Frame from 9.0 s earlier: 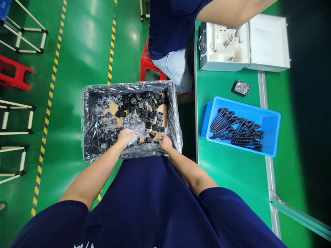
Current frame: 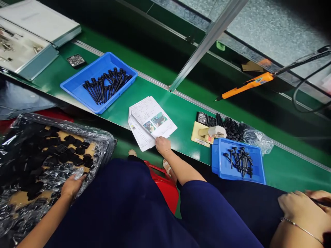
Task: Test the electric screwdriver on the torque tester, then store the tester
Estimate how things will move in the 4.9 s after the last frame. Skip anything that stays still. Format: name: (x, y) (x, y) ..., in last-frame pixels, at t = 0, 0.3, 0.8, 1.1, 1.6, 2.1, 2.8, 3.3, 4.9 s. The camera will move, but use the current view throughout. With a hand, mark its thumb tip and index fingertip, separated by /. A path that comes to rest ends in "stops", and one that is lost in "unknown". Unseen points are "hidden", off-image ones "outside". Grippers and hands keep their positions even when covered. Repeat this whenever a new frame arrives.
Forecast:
bunch of clear plastic wrappers: (79, 174) (77, 175) (78, 176) (78, 177) (79, 177) (79, 179) (80, 178) (81, 178) (66, 174)
left hand: (87, 173)/(79, 175) (86, 173)/(78, 176) (85, 174)/(78, 177) (85, 176)/(76, 179) (86, 176)/(79, 178) (87, 177)/(81, 179) (87, 178)/(82, 181) (86, 177)/(83, 180) (64, 170)/(64, 172)
right hand: (156, 140)/(157, 141) (151, 138)/(152, 139) (151, 137)/(156, 129) (157, 138)/(162, 131) (157, 137)/(162, 131) (157, 137)/(162, 130) (157, 137)/(162, 130) (159, 136)/(164, 130) (82, 161)/(84, 157)

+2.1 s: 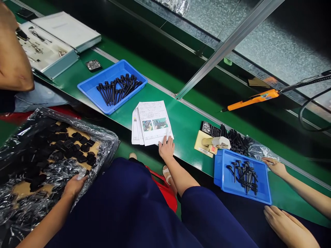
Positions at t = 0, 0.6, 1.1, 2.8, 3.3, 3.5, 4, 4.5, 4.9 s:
bunch of clear plastic wrappers: (81, 175) (82, 174) (82, 175) (68, 169) (63, 180) (62, 182) (68, 184) (70, 194) (67, 184)
left hand: (88, 174)/(82, 176) (89, 175)/(83, 178) (88, 175)/(84, 177) (68, 165)/(68, 167) (60, 171)/(62, 172) (59, 171)/(61, 171) (63, 176)/(64, 177) (68, 187)/(71, 188) (62, 178)/(67, 175)
right hand: (161, 142)/(166, 136) (161, 142)/(166, 136) (162, 142)/(168, 136) (86, 158)/(88, 154) (71, 163)/(73, 164) (71, 165)/(72, 166) (90, 161)/(86, 158) (82, 166)/(86, 164) (68, 168)/(78, 166)

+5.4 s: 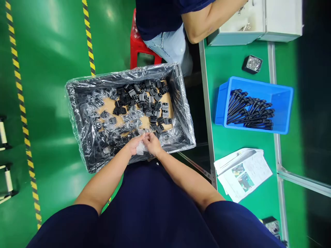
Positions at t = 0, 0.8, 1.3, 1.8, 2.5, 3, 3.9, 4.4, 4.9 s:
bunch of clear plastic wrappers: (140, 146) (143, 144) (149, 142) (149, 140) (149, 137) (143, 137) (134, 130) (144, 141) (141, 138)
left hand: (146, 134)/(147, 137) (149, 141)/(146, 134) (154, 135)/(152, 133) unknown
right hand: (142, 138)/(143, 136) (163, 130)/(163, 133) (155, 133)/(156, 131) (165, 135)/(165, 130) (158, 128)/(162, 132) (152, 131)/(156, 132) (154, 143)/(155, 143) (162, 135)/(166, 137) unknown

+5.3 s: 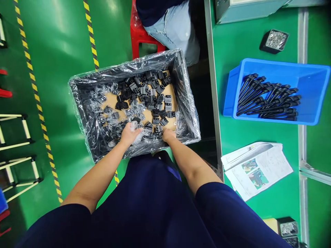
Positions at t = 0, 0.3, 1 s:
bunch of clear plastic wrappers: (136, 131) (133, 131) (148, 134)
left hand: (139, 129)/(135, 127) (134, 131)/(136, 128) (153, 130)/(151, 132)
right hand: (162, 137)/(162, 132) (162, 132)/(166, 131) (162, 125)/(170, 129)

